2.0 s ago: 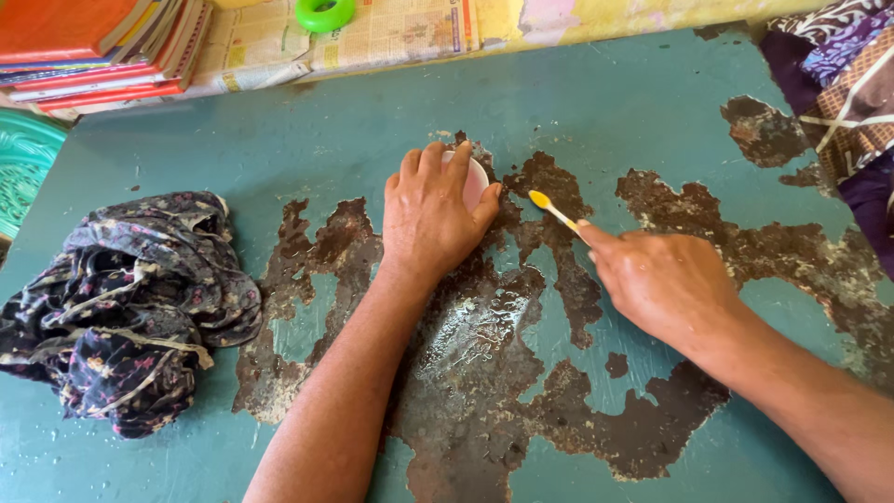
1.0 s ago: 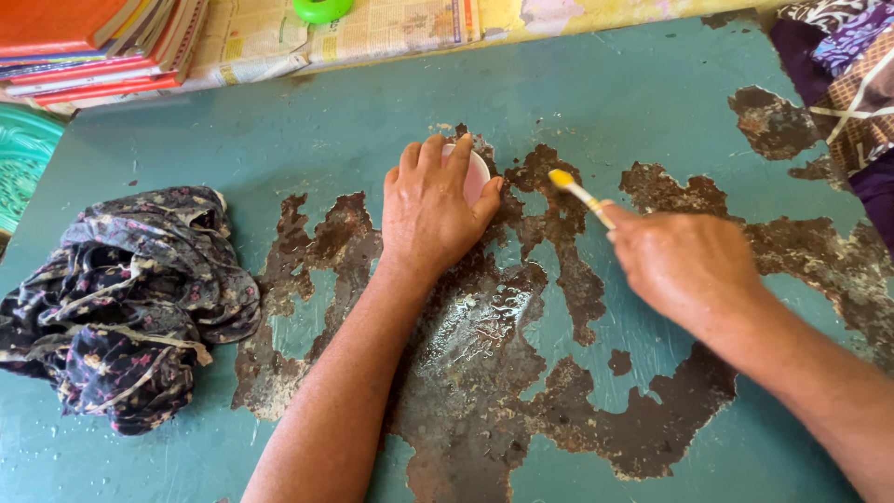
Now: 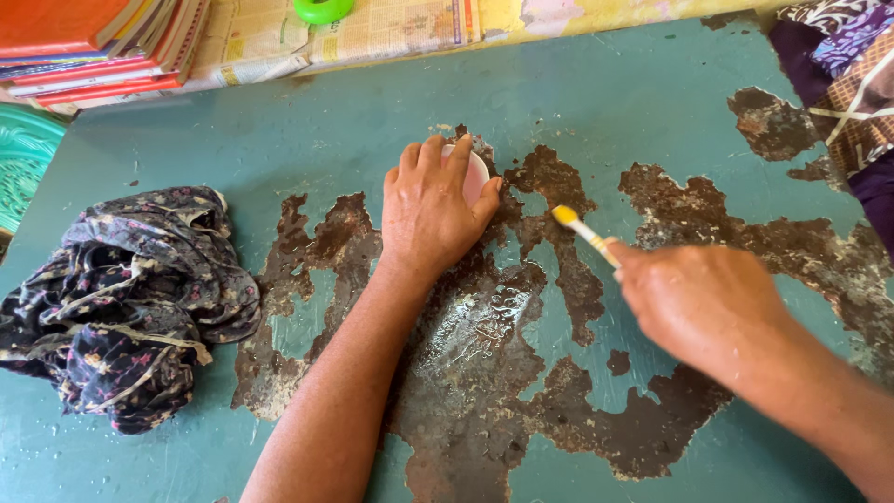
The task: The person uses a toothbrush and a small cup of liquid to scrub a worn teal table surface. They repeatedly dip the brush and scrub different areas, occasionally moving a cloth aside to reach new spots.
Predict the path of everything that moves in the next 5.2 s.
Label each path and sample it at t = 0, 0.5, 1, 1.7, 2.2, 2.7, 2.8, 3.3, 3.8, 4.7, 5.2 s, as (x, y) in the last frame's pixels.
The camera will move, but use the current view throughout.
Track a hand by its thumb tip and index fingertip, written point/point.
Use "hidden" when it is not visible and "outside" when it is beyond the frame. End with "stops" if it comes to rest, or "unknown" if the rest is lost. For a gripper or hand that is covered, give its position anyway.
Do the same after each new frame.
yellow and white toothbrush: (595, 242) (557, 249) (631, 207) (625, 215) (643, 185) (614, 163) (585, 178) (616, 130) (571, 129) (586, 167) (640, 156)
small translucent plastic cup: (460, 176) (460, 177) (473, 178) (539, 179) (545, 177) (543, 177) (541, 177) (532, 183) (522, 170) (534, 164) (548, 167)
left hand: (495, 185)/(465, 136) (496, 185)/(465, 135) (504, 184)/(476, 139) (572, 190)/(548, 141) (580, 188)/(555, 135) (580, 199)/(552, 133) (577, 203)/(550, 132) (558, 226)/(537, 128) (546, 215)/(521, 121) (557, 206)/(533, 108) (571, 207)/(546, 112)
right hand: (625, 274)/(613, 244) (598, 288)/(578, 251) (666, 240)/(657, 218) (654, 252)/(646, 218) (674, 219)/(665, 196) (641, 200)/(632, 178) (612, 207)/(600, 181) (632, 149)/(623, 140) (589, 152)/(590, 152) (611, 196)/(600, 173) (665, 197)/(660, 171)

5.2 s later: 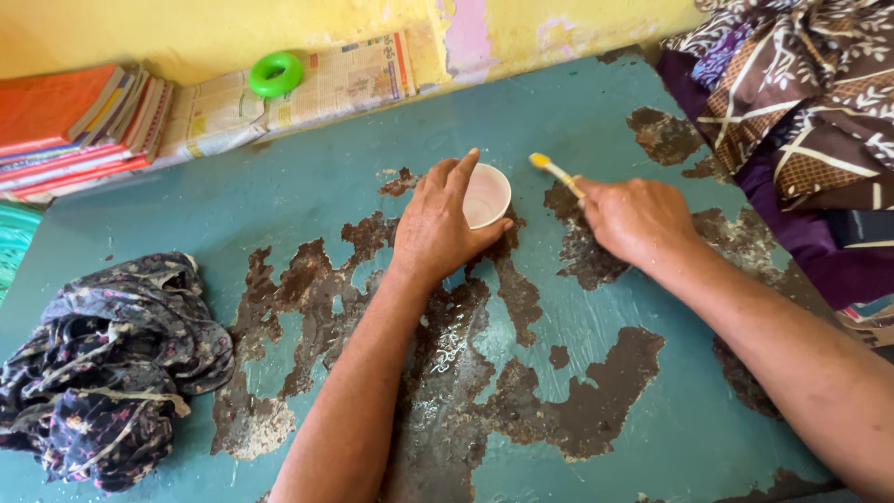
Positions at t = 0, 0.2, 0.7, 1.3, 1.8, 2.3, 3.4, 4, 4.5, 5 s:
yellow and white toothbrush: (564, 177) (577, 168) (551, 190) (555, 205) (614, 161) (625, 152) (609, 151) (529, 159) (507, 155) (508, 131)
small translucent plastic cup: (481, 196) (494, 197) (525, 187) (530, 187) (502, 177) (490, 179) (470, 187) (436, 191) stops
left hand: (506, 227)/(471, 149) (518, 231)/(488, 148) (541, 220)/(525, 127) (540, 220)/(537, 133) (534, 202)/(494, 136) (519, 195)/(487, 136) (504, 189)/(480, 153) (466, 193)/(444, 158) stops
right hand: (590, 209)/(584, 188) (597, 189)/(590, 170) (576, 211)/(563, 191) (570, 214)/(557, 204) (627, 181)/(624, 175) (638, 179)/(637, 163) (622, 181)/(622, 168) (553, 189)/(548, 176) (533, 174)/(528, 163) (526, 150)/(532, 153)

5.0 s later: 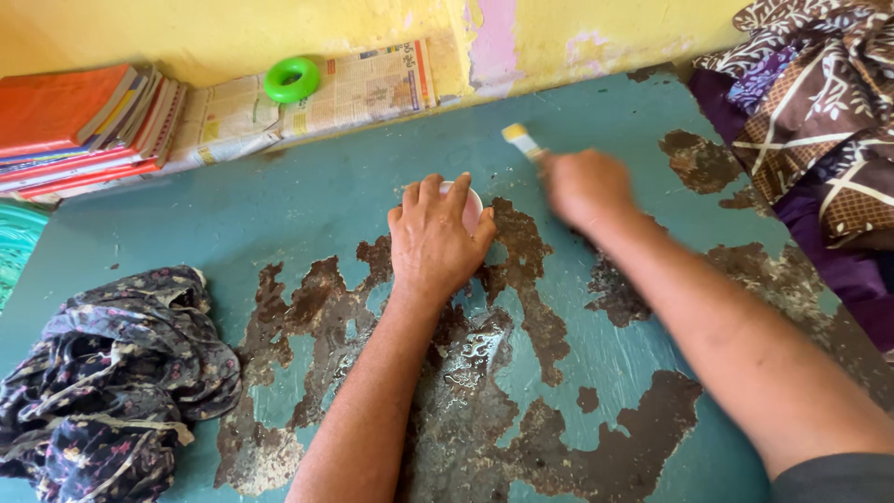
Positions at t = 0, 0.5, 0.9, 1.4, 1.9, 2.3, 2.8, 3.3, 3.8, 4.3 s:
yellow and white toothbrush: (531, 149) (579, 121) (601, 105) (519, 119) (482, 128) (669, 87) (657, 92) (686, 80) (694, 79) (659, 123)
right hand: (549, 170)/(554, 173) (586, 142)/(596, 149) (608, 127)/(617, 132) (534, 133)/(536, 138) (502, 143)/(501, 146) (673, 109)/(682, 114) (663, 113)/(674, 118) (694, 108)/(700, 107) (702, 94)/(697, 92) (679, 149)/(678, 132)

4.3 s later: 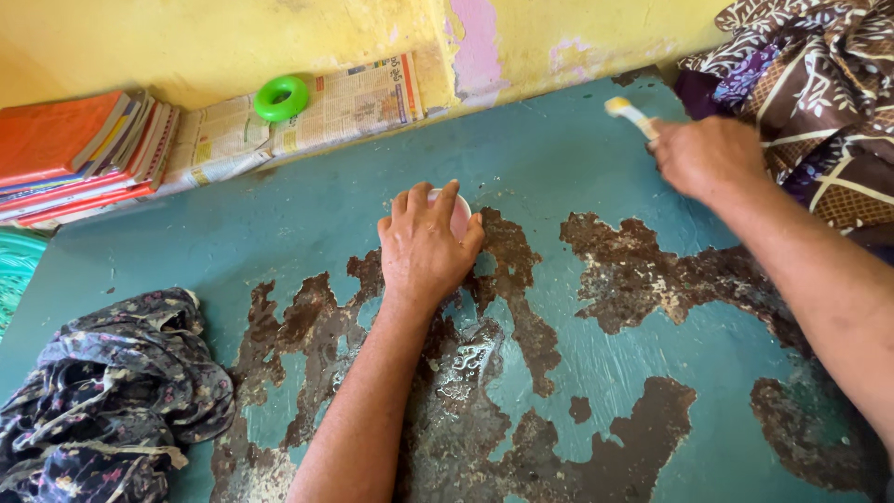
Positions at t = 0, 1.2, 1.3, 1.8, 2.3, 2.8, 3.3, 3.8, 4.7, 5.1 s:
yellow and white toothbrush: (641, 123) (639, 143) (594, 173) (593, 188) (588, 195) (616, 181) (631, 170) (700, 150) (677, 156) (600, 186)
right hand: (661, 148)/(661, 132) (655, 175)/(664, 174) (625, 197)/(624, 186) (625, 223)/(618, 201) (615, 231)/(609, 209) (646, 214)/(643, 191) (659, 200)/(656, 173) (714, 176)/(711, 162) (690, 181)/(688, 162) (623, 218)/(617, 191)

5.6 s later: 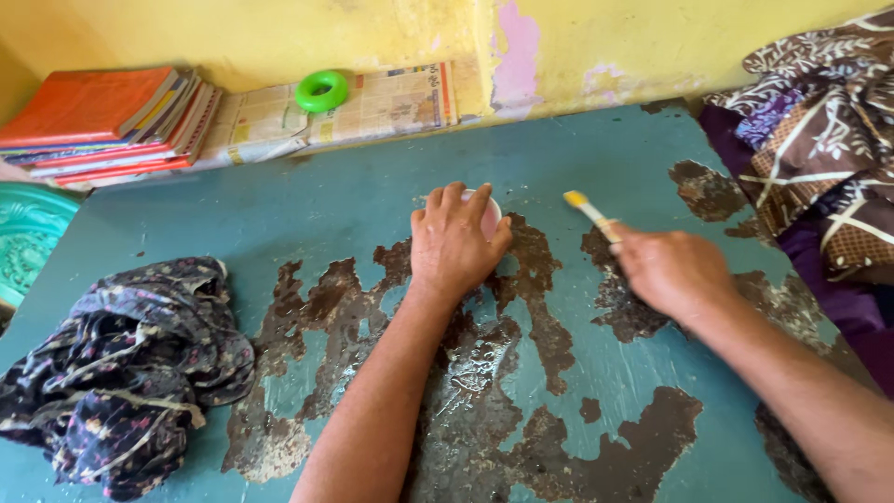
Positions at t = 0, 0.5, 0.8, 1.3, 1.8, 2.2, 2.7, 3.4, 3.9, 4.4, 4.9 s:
yellow and white toothbrush: (598, 219) (660, 195) (582, 224) (585, 221) (684, 198) (739, 202) (756, 219) (773, 212) (771, 218) (691, 206) (714, 227)
small translucent plastic cup: (475, 217) (481, 216) (475, 216) (469, 217) (483, 215) (512, 222) (598, 232) (608, 236) stops
left hand: (506, 224)/(484, 186) (509, 224)/(486, 187) (505, 222)/(484, 186) (497, 225)/(477, 187) (512, 222)/(496, 184) (540, 227)/(527, 188) (630, 244)/(620, 201) (637, 254)/(631, 209) (642, 257)/(634, 209) (640, 259)/(634, 211) (635, 259)/(628, 211)
right hand: (626, 250)/(619, 225) (672, 221)/(671, 204) (604, 253)/(595, 231) (613, 259)/(608, 235) (698, 234)/(704, 229) (747, 230)/(743, 221) (764, 253)/(766, 235) (779, 238)/(778, 238) (784, 237)/(776, 229) (714, 234)/(710, 219) (736, 265)/(739, 245)

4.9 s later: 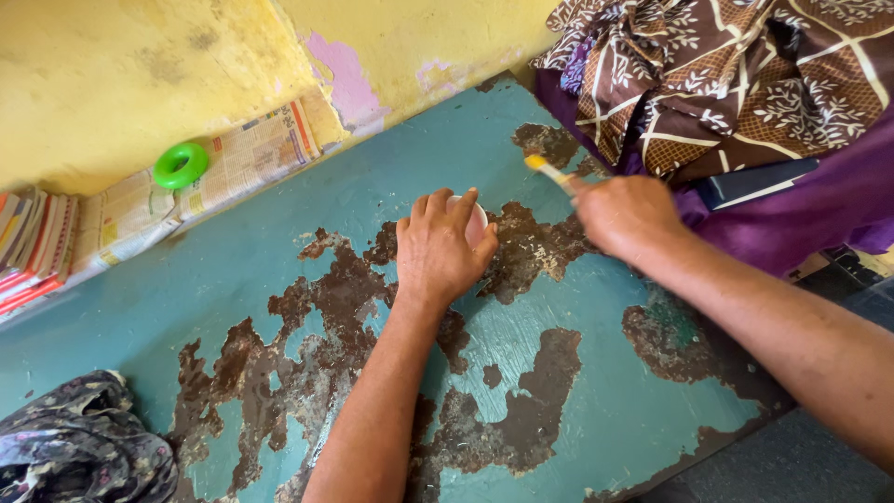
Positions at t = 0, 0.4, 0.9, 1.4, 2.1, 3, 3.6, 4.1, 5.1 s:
yellow and white toothbrush: (557, 177) (533, 232) (549, 239) (570, 218) (542, 196) (591, 219) (595, 218) (617, 161) (652, 189)
small translucent plastic cup: (461, 224) (454, 227) (462, 234) (464, 236) (465, 238) stops
left hand: (491, 232)/(471, 191) (484, 232)/(463, 194) (494, 244)/(473, 201) (495, 246)/(475, 204) (497, 248)/(475, 205) stops
right hand: (584, 204)/(584, 186) (565, 260)/(554, 235) (588, 266)/(575, 238) (612, 252)/(597, 226) (577, 226)/(568, 204) (623, 251)/(616, 230) (632, 251)/(620, 226) (634, 187)/(628, 167) (672, 203)/(669, 199)

